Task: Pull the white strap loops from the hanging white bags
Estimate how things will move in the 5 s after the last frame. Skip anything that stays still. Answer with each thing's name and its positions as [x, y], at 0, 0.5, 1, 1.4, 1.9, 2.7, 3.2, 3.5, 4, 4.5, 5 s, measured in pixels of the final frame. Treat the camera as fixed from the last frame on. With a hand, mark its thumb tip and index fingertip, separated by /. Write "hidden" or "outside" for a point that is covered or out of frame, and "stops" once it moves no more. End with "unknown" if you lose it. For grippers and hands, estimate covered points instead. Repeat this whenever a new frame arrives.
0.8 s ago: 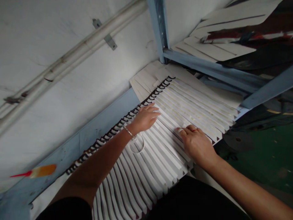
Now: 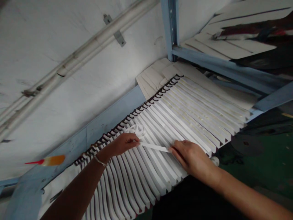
white strap strip: [153, 147] [184, 143] [187, 124] [184, 120] [185, 121] [186, 121] hidden hidden hidden hidden hidden
white strap strip: hidden hidden hidden hidden hidden hidden [147, 123] [147, 122] [155, 125] [165, 139] [191, 127]
left hand: [140, 144]/[138, 147] [153, 127]/[148, 128] [161, 98]/[160, 100] [162, 97]/[160, 98] [162, 98]/[160, 99] [176, 120]/[182, 118] [142, 123]/[147, 120] [142, 127]/[148, 127] [148, 125]/[147, 126] [151, 132]/[149, 134] [161, 107]/[157, 108]
right hand: [170, 150]/[174, 155] [220, 161]/[224, 169] [213, 146]/[214, 155] [211, 143]/[215, 152] [211, 144]/[216, 152] [195, 134]/[190, 134] [153, 127]/[153, 128] [151, 128]/[150, 129] [160, 137]/[161, 136] [174, 153]/[184, 162] [223, 150]/[222, 159]

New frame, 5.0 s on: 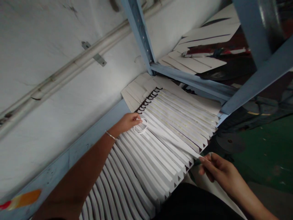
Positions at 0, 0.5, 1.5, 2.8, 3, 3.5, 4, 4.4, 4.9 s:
white strap strip: [170, 138] [172, 128] [171, 127] [170, 125] hidden hidden hidden hidden hidden
white strap strip: [141, 126] [141, 126] [141, 126] [141, 126] [143, 133] [164, 152] [175, 142] [174, 128] [172, 124]
left hand: [143, 122]/[140, 122] [148, 108]/[146, 109] [148, 108]/[146, 110] [141, 132]/[140, 131] [141, 134]/[141, 135] [156, 148]/[160, 134] [154, 127]/[150, 129] [149, 108]/[147, 109] [149, 105]/[148, 106]
right hand: [200, 157]/[202, 166] [196, 148]/[200, 157] [196, 146]/[200, 154] [158, 132]/[155, 131] [147, 131]/[148, 132] [167, 158]/[177, 169] [200, 155]/[204, 167] [200, 144]/[203, 154] [198, 139]/[203, 147]

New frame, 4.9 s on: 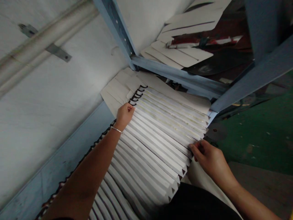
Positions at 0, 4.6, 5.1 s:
coiled bundle of white straps: hidden outside [115, 183]
left hand: [135, 108]/[133, 109] outside [65, 155]/[75, 152]

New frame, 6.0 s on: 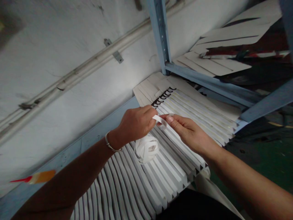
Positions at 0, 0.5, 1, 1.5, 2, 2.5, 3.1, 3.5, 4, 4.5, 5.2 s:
white strap strip: [158, 119] [185, 139] [190, 128] [190, 123] [189, 122] [189, 120] [191, 120] hidden hidden hidden hidden
white strap strip: hidden hidden hidden hidden hidden hidden hidden hidden [174, 139] [195, 140] [195, 119]
left hand: [154, 119]/[155, 118] [157, 122]/[153, 124] [163, 105]/[160, 106] [164, 102]/[162, 103] [165, 102]/[163, 103] [165, 103]/[162, 103] [174, 117]/[181, 116] [157, 120]/[158, 121] [152, 138]/[153, 141] [183, 135]/[178, 138] [167, 99]/[165, 101]
right hand: [168, 119]/[162, 125] [220, 158]/[218, 162] [219, 148]/[221, 160] [217, 142]/[221, 151] [217, 141]/[222, 150] [219, 144]/[213, 135] [188, 128]/[183, 122] [164, 136]/[161, 139] [181, 145]/[186, 153] [211, 146]/[218, 161] [223, 137]/[223, 148]

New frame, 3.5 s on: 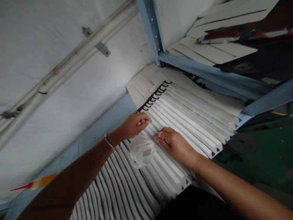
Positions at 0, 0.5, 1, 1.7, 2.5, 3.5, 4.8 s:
white strap strip: hidden [169, 142] [192, 144] [192, 117] [189, 115] [191, 115] hidden
left hand: [150, 122]/[152, 123] [147, 142]/[148, 143] [179, 139]/[173, 141] [162, 96]/[160, 98] [163, 96]/[160, 97] [161, 103]/[167, 101] [173, 137]/[180, 127]
right hand: [158, 139]/[156, 142] [176, 152]/[183, 158] [211, 152]/[218, 167] [223, 136]/[223, 146] [219, 135]/[224, 143] [189, 121]/[183, 118] [173, 141]/[169, 151]

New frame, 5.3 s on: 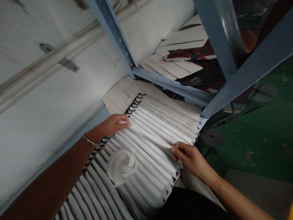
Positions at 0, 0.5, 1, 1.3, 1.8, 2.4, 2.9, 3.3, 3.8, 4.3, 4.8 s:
white strap strip: [150, 134] [167, 124] [167, 121] [168, 121] [167, 118] [165, 118] hidden hidden hidden hidden hidden
white strap strip: hidden hidden hidden hidden hidden hidden hidden [131, 167] [151, 149] [162, 129] [168, 118]
left hand: [132, 125]/[128, 126] [140, 108]/[137, 109] [141, 105]/[139, 106] [142, 105]/[139, 106] [142, 105]/[139, 106] [152, 118]/[159, 116] [127, 126]/[130, 126] [128, 168]/[131, 166] [148, 149]/[151, 149] [140, 118]/[137, 119] [142, 103]/[140, 104]
right hand: [171, 148]/[177, 159] [192, 137]/[194, 143] [192, 135]/[197, 142] [192, 135]/[197, 142] [193, 136]/[191, 133] [167, 129]/[163, 124] [140, 158]/[140, 159] [132, 172]/[137, 173] [151, 153]/[154, 157] [186, 140]/[193, 149] [193, 130]/[195, 137]

